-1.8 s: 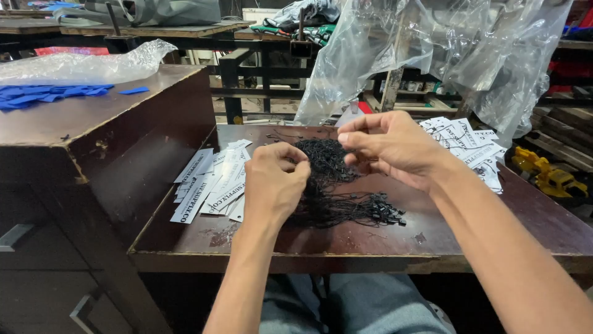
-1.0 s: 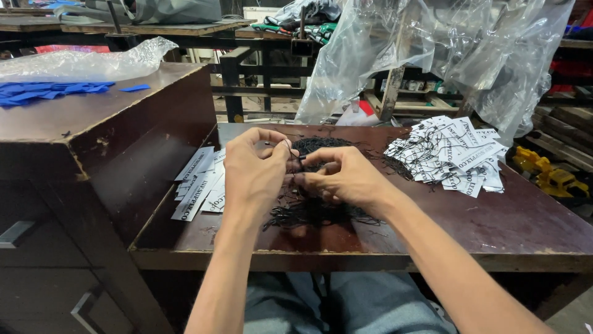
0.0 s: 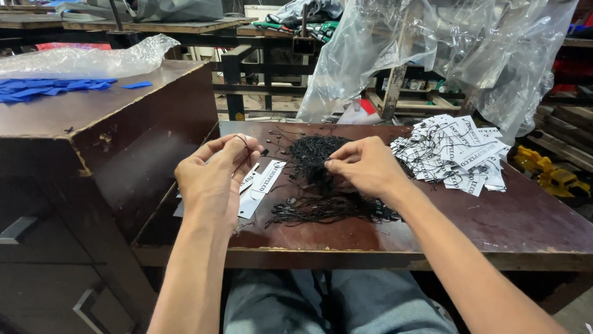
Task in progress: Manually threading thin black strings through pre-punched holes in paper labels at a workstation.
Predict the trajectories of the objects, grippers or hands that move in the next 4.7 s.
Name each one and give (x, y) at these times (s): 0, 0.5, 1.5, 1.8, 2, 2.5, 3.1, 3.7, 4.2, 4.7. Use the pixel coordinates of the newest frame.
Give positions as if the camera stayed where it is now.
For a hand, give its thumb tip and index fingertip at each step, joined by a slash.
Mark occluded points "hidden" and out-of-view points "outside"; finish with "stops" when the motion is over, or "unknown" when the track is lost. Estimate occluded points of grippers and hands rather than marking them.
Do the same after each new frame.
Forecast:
white printed paper label: hidden hidden hidden hidden hidden hidden hidden (253, 161) (274, 193) (299, 203)
thin black string: (248, 150) (242, 162) (306, 183) (324, 184) (326, 179) (322, 177) (323, 179) (322, 176) (318, 178) (317, 171)
left hand: (247, 138)/(243, 136) (240, 138)/(236, 142) (306, 178)/(312, 178) (318, 194)/(327, 191) (317, 200)/(327, 195) (240, 187)/(237, 175) (233, 185)/(236, 166) (254, 171)/(249, 159) (285, 175)/(279, 168) (302, 184)/(305, 171)
right hand: (327, 165)/(326, 158) (355, 161)/(357, 154) (308, 161)/(307, 169) (321, 156)/(320, 159) (332, 149)/(331, 148) (332, 162)/(331, 156) (328, 170)/(329, 166) (326, 170)/(324, 169) (323, 174)/(322, 168) (321, 162)/(316, 165)

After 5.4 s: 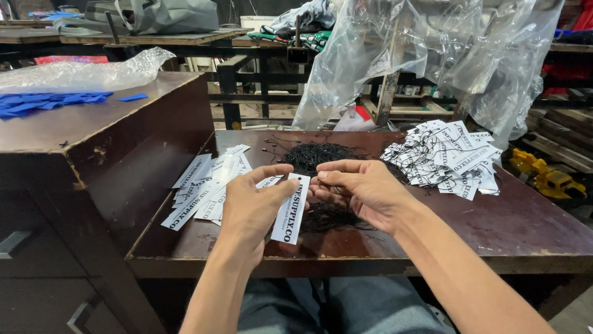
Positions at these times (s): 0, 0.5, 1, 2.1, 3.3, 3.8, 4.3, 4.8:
white printed paper label: (291, 209) (301, 211) (300, 210) (302, 212) (311, 219) (314, 215) (291, 178) (285, 163)
left hand: (298, 187)/(296, 169) (314, 187)/(315, 174) (313, 185)/(315, 170) (317, 185)/(318, 173) (307, 189)/(313, 174) (303, 186)/(312, 174) (271, 161)/(265, 153) (257, 151)/(253, 146)
right hand: (319, 175)/(316, 172) (318, 177)/(314, 172) (314, 173)/(307, 171) (320, 179)/(311, 175) (311, 181)/(309, 175) (310, 176)/(311, 173) (290, 195)/(303, 173) (289, 191)/(298, 166)

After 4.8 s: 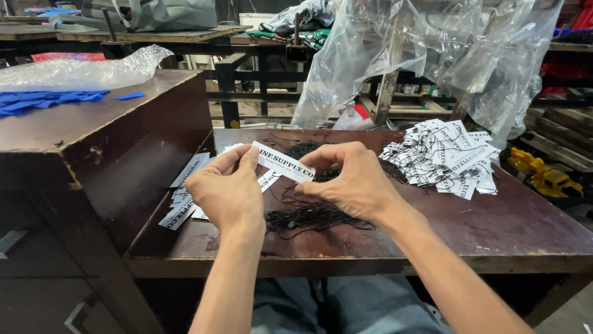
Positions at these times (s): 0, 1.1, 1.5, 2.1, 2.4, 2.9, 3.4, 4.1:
white printed paper label: (284, 163) (344, 162) (412, 133) (457, 149) (454, 177) stops
left hand: (256, 151)/(252, 145) (227, 161)/(219, 155) (253, 180)/(241, 176) (228, 189)/(225, 187) (240, 202)/(240, 196) (251, 206)/(255, 199) (268, 199)/(274, 194) (276, 183)/(277, 178)
right hand: (288, 190)/(297, 166) (355, 184)/(364, 164) (417, 156)/(430, 140) (436, 150)/(467, 154) (382, 163)/(382, 159) (291, 192)/(285, 190) (299, 186)/(300, 189) (294, 180)/(295, 185)

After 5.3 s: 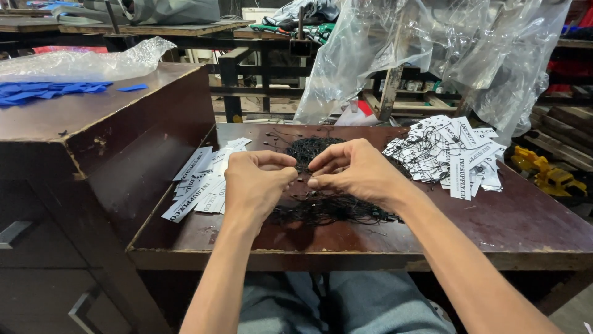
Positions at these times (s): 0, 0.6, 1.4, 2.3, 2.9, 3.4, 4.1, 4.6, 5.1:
white printed paper label: hidden hidden hidden hidden (278, 152) (307, 165) (309, 193) (321, 179) (329, 190)
thin black string: (302, 178) (310, 173) (304, 189) (309, 179) (310, 179) (315, 173) hidden hidden hidden
left hand: (292, 177)/(295, 165) (273, 170)/(279, 157) (302, 186)/(293, 172) (236, 173)/(233, 171) (270, 149)/(273, 157) (297, 164)/(305, 170) (308, 166)/(315, 167) (311, 167)/(322, 158) (316, 168)/(318, 158)
right hand: (308, 186)/(307, 171) (343, 181)/(339, 172) (306, 193)/(299, 184) (318, 174)/(315, 171) (318, 177)/(315, 174) (322, 173)/(322, 163) (322, 160)/(320, 161) (320, 161)/(320, 160) (321, 162)/(314, 163)

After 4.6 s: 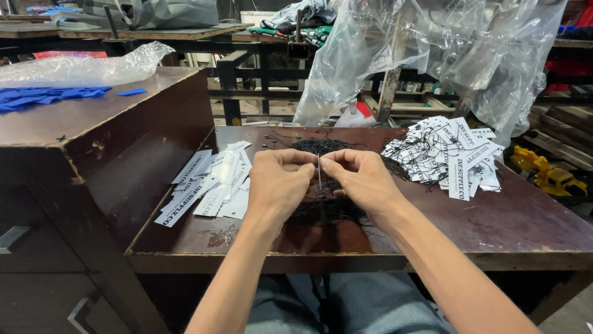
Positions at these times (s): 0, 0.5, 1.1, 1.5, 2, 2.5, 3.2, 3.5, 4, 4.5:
white printed paper label: (320, 181) (328, 192) (321, 184) (302, 168) (314, 161) (331, 160) (362, 150) (394, 133) (476, 135) (468, 134)
left hand: (309, 170)/(320, 160) (314, 170)/(316, 160) (302, 166)/(300, 155) (276, 167)/(276, 155) (262, 156)/(259, 146) (241, 152)/(236, 140) (262, 158)/(260, 147) (299, 176)/(293, 163) (250, 183)/(250, 182) (254, 190)/(261, 192)
right hand: (318, 164)/(318, 162) (319, 165)/(312, 165) (316, 160)/(312, 163) (299, 196)/(312, 162) (318, 187)/(326, 166) (334, 183)/(343, 164) (366, 167)/(376, 154) (390, 152)/(407, 142) (466, 140)/(495, 146) (450, 151)/(460, 154)

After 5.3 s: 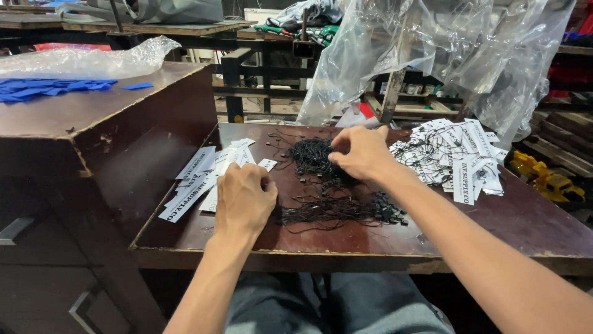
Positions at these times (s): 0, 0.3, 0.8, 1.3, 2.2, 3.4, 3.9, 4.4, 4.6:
thin black string: hidden hidden (321, 171) (294, 186) (255, 181) hidden hidden hidden hidden
left hand: (268, 186)/(268, 187) (260, 183)/(261, 185) (267, 180)/(269, 181) (301, 165)/(299, 163) (265, 155)/(258, 141) (256, 160)/(255, 150) (265, 165)/(255, 155) (271, 167)/(264, 154) (260, 159)/(265, 156)
right hand: (332, 158)/(331, 150) (329, 165)/(326, 161) (319, 164)/(316, 150) (294, 194)/(295, 178) (329, 173)/(321, 162) (320, 147)/(317, 153) (356, 153)/(348, 149) (344, 164)/(340, 155) (340, 162)/(337, 155)

